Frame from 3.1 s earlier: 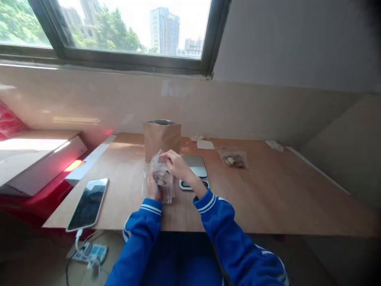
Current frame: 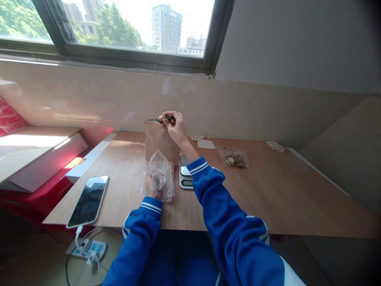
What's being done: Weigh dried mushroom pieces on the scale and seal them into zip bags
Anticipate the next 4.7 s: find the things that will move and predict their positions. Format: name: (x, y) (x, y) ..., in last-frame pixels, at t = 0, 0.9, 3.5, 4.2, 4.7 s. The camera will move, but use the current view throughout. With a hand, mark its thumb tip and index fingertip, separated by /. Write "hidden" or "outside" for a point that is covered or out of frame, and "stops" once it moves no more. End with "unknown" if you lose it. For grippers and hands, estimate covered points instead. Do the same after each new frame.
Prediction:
clear zip bag: (159, 169) (159, 168) (160, 170) (161, 168) (172, 173)
handful of dried mushroom pieces: (168, 119) (156, 118) hidden hidden hidden
right hand: (164, 120)/(162, 117) (156, 119)/(152, 118) (157, 173)/(157, 174) (168, 118)/(164, 120) (176, 157)/(176, 154)

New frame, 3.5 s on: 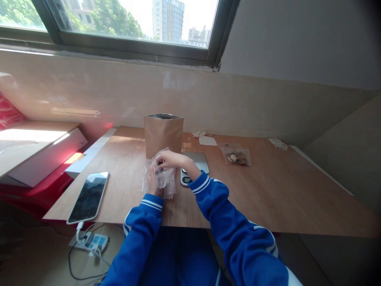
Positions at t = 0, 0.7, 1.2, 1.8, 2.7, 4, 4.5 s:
clear zip bag: (162, 168) (163, 165) (174, 171) (184, 176) (166, 180) stops
clear zip bag with red seal: (236, 156) (236, 156) (236, 156) (236, 156) (236, 156) (176, 171) (175, 172)
right hand: (158, 170)/(158, 172) (170, 114)/(165, 115) (178, 154)/(178, 151) (198, 157)/(188, 160) (227, 161)/(231, 156) (189, 186)/(187, 182) (193, 186)/(185, 188)

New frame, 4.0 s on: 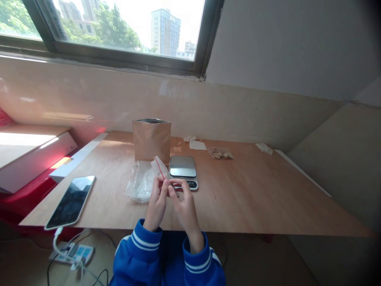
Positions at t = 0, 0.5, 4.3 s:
clear zip bag with red seal: (161, 173) (160, 174) (146, 170)
left hand: (167, 181)/(168, 185) (170, 182)/(169, 191) (139, 169)/(145, 167)
right hand: (170, 187)/(169, 183) (173, 186)/(166, 189) (144, 121)/(142, 117)

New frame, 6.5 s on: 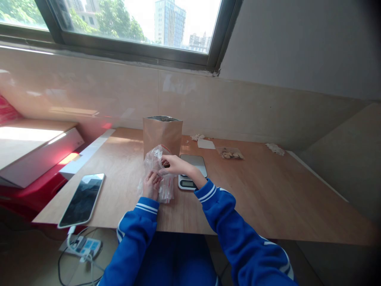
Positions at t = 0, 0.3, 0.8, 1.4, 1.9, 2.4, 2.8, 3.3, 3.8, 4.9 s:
clear zip bag with red seal: (157, 164) (157, 167) (157, 166) (158, 166) (159, 166) (159, 166) (159, 166) (164, 163) (179, 174) (160, 177)
handful of dried mushroom pieces: (166, 164) (163, 167) (167, 164) (171, 108) (163, 110) (163, 119) (161, 119) hidden hidden hidden
left hand: (158, 171)/(154, 171) (157, 171)/(154, 170) (154, 169)/(153, 168) (155, 169)/(155, 169) (156, 169)/(156, 169) (156, 169)/(156, 169) (156, 170)/(155, 170) (160, 170)/(160, 169) (167, 179)/(170, 172) (167, 174)/(165, 162)
right hand: (159, 172)/(159, 167) (155, 172)/(158, 170) (158, 166)/(160, 164) (168, 108)/(170, 108) (160, 110)/(159, 111) (158, 121)/(158, 123) (160, 115)/(159, 122) (177, 134)/(176, 133) (192, 156)/(189, 161) (224, 158)/(231, 152)

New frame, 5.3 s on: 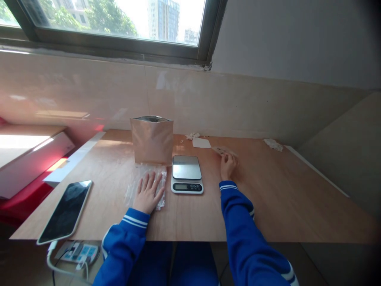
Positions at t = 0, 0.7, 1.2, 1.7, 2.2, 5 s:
clear zip bag with red seal: (226, 154) (183, 205) (162, 191) (160, 194) (158, 194) (148, 179)
left hand: (162, 188)/(161, 175) (183, 198)/(180, 193) (176, 190)/(177, 196) (179, 187)/(181, 193) (176, 195)/(180, 200) (149, 174)/(162, 173)
right hand: (226, 156)/(224, 154) (204, 176)/(203, 172) (179, 192)/(175, 179) (180, 193)/(176, 177) (180, 196)/(175, 187) (155, 175)/(148, 175)

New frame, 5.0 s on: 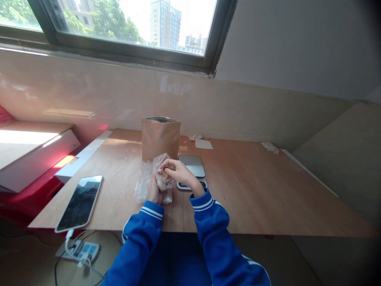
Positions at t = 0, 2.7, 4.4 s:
handful of dried mushroom pieces: (166, 175) (164, 120) (167, 119)
left hand: (158, 170)/(169, 170) (155, 171)/(161, 170) (152, 170)/(163, 167)
right hand: (165, 171)/(159, 171) (165, 117)/(162, 120) (158, 185)/(168, 182)

